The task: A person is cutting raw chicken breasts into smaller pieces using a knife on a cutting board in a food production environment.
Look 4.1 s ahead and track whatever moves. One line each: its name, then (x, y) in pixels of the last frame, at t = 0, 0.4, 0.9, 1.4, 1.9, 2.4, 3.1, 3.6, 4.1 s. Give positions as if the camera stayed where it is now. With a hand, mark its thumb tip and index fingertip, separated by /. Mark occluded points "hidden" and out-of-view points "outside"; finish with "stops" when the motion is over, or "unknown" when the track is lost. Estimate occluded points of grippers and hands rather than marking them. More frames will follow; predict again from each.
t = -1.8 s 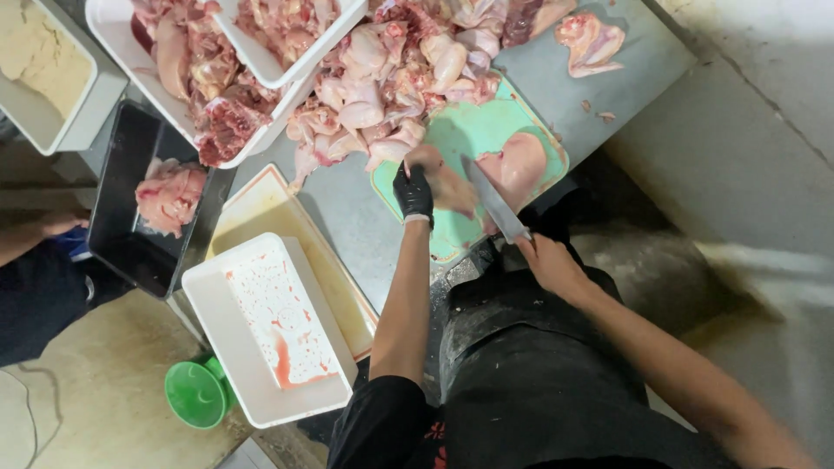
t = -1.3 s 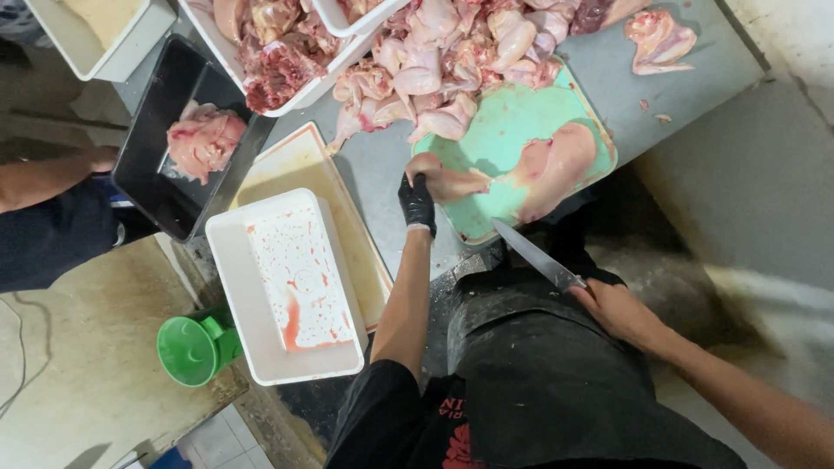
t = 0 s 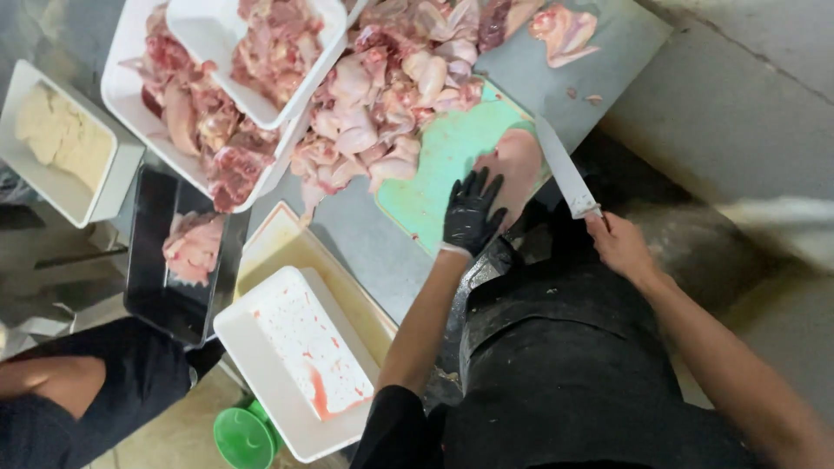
large kitchen knife: (571, 180) (573, 179) (546, 152) (556, 186) (546, 198) (532, 208) (541, 221) (531, 221) (598, 151)
thin raw chicken slice: hidden hidden hidden hidden hidden hidden (447, 179) (445, 196) (191, 248)
left hand: (500, 209)/(496, 174) (532, 178)/(533, 144) (530, 184)/(528, 150) (532, 184)/(530, 149) (534, 188)/(529, 150) (538, 192)/(530, 148) (431, 172)/(428, 163) (413, 198)/(415, 185) (509, 168)/(507, 147)
right hand: (589, 217)/(592, 239) (596, 202)/(604, 227) (554, 165)/(574, 190) (569, 194)/(592, 215) (556, 202)/(581, 225) (538, 209)/(559, 232) (575, 244)/(589, 260) (551, 245)/(570, 251) (620, 196)/(627, 219)

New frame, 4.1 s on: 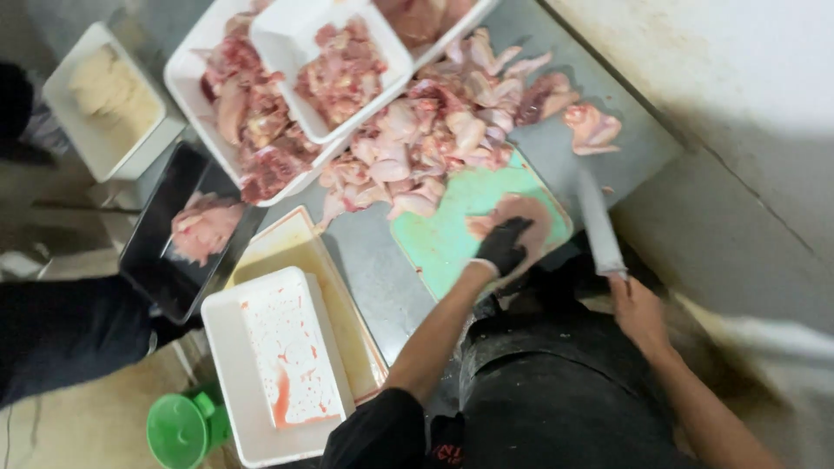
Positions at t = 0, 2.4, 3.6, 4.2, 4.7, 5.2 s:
large kitchen knife: (601, 234) (622, 251) (562, 245) (551, 264) (529, 253) (527, 257)
raw chicken breast: hidden outside (495, 227) (476, 227) (468, 234) (461, 233)
left hand: (517, 229)/(519, 210) outside (483, 233)/(492, 233) (478, 225)/(486, 215) (474, 244)/(468, 236) (464, 235)/(455, 231)
right hand: (613, 280)/(615, 302) (649, 277)/(658, 293) (580, 285)/(590, 297) (575, 293)/(582, 305) (553, 271)/(570, 287) (553, 274)/(572, 291)

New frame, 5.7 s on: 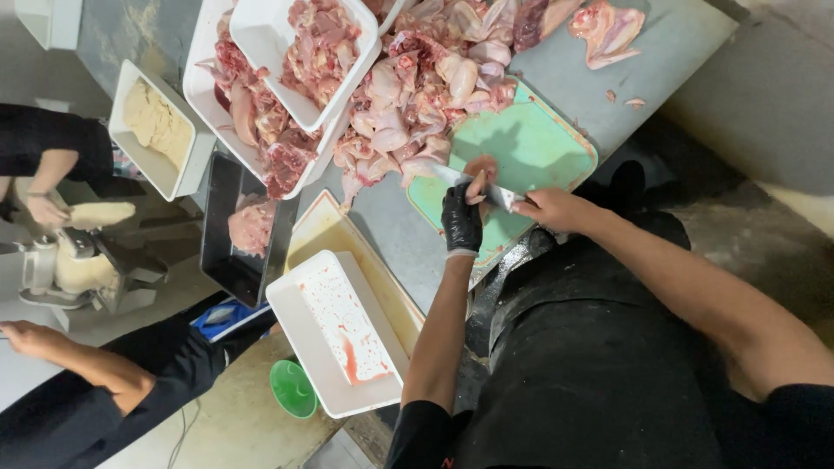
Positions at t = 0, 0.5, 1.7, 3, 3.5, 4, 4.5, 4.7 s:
large kitchen knife: (490, 191) (477, 208) (570, 172) (612, 202) (611, 176) (574, 187) (576, 186) (586, 186)
raw chicken breast: (481, 180) (481, 177) (475, 191) (475, 191) (503, 171) (482, 186) (522, 170) (524, 166)
left hand: (480, 193)/(472, 184) (473, 193)/(465, 182) (546, 149)/(511, 128) (520, 151)/(517, 135) (493, 176)/(485, 167) (344, 199)/(324, 191) (535, 176)/(528, 143) (541, 176)/(540, 141)
right hand: (514, 207)/(538, 218) (502, 218)/(532, 227) (590, 195)/(609, 213) (645, 223)/(664, 237) (646, 212)/(666, 229) (607, 213)/(634, 229) (595, 215)/(609, 237) (607, 215)/(613, 239)

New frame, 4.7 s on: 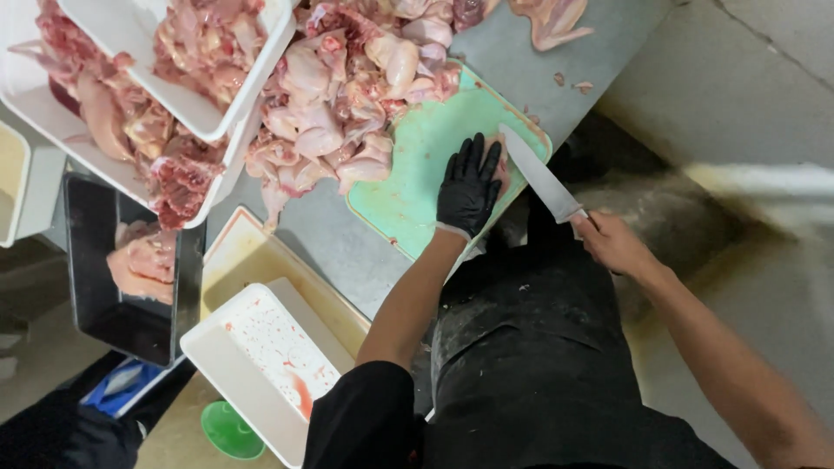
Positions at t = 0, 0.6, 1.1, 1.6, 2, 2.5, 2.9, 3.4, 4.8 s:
large kitchen knife: (550, 188) (508, 155) (527, 214) (519, 205) (499, 195) (516, 222) (510, 217) (491, 229) (473, 206)
raw chicken breast: (490, 175) (490, 175) (490, 175) (477, 168) (455, 163) (466, 180) (464, 176) (472, 181) (459, 178)
left hand: (501, 179)/(497, 143) (499, 184)/(492, 144) (502, 190)/(497, 150) (491, 181)/(482, 142) (469, 179)/(453, 142) (473, 202)/(469, 166) (481, 201)/(468, 165) (493, 206)/(473, 164) (412, 165)/(397, 158)
right hand: (575, 216)/(582, 239) (520, 191)/(529, 219) (546, 235)/(557, 258) (539, 215)/(560, 238) (516, 205)/(543, 226) (537, 236)/(562, 260) (527, 224)/(557, 244) (499, 233)/(523, 253) (494, 224)/(516, 246)

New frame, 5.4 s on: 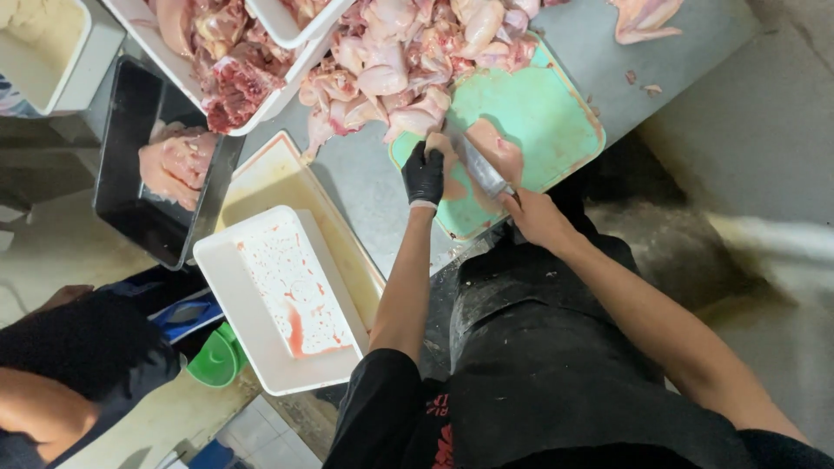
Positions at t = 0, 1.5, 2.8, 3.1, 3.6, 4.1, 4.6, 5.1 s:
large kitchen knife: (485, 173) (586, 161) (578, 185) (572, 183) (549, 156) (525, 243) (565, 167) (534, 136)
raw chicken breast: (496, 154) (536, 127) (549, 133) (549, 133) (549, 133) (542, 137) (514, 138) (520, 129)
thin raw chicken slice: (443, 163) (170, 159) stops
left hand: (437, 150)/(424, 143) (547, 148)/(539, 106) (556, 158)/(554, 113) (556, 159)/(554, 112) (564, 164)/(553, 109) (544, 133)/(545, 97) (496, 119)/(493, 98) (503, 102)/(488, 87)
right hand: (502, 197)/(517, 217) (605, 195)/(608, 221) (592, 202)/(591, 230) (591, 199)/(599, 226) (554, 177)/(571, 204) (556, 261)/(565, 280) (584, 203)/(586, 227) (547, 168)/(553, 192)

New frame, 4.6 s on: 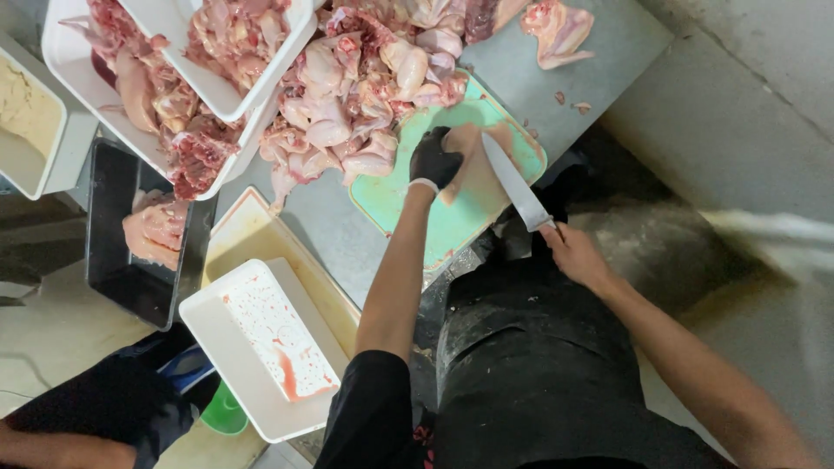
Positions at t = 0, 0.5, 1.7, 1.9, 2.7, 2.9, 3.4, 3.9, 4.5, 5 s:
large kitchen knife: (521, 193) (486, 168) (572, 157) (585, 152) (509, 178) (523, 181) (571, 147) (623, 146) (627, 118) (547, 192)
raw chicken breast: (476, 167) (479, 157) (500, 152) (505, 151) (152, 225) (160, 225) stops
small raw chicken breast: hidden hidden hidden hidden hidden hidden hidden hidden outside (475, 170)
left hand: (453, 153)/(449, 133) (455, 138)/(442, 124) (486, 148)/(476, 114) (501, 153)/(485, 127) (172, 206)/(132, 227) (225, 151)/(189, 142) outside outside outside (460, 181)/(451, 156)
right hand: (543, 226)/(550, 248) (503, 196)/(513, 218) (589, 204)/(592, 227) (603, 195)/(603, 226) (537, 212)/(544, 235) (546, 215)/(554, 238) (590, 189)/(594, 213) (645, 177)/(649, 193) (642, 164)/(644, 186) (570, 233)/(595, 249)

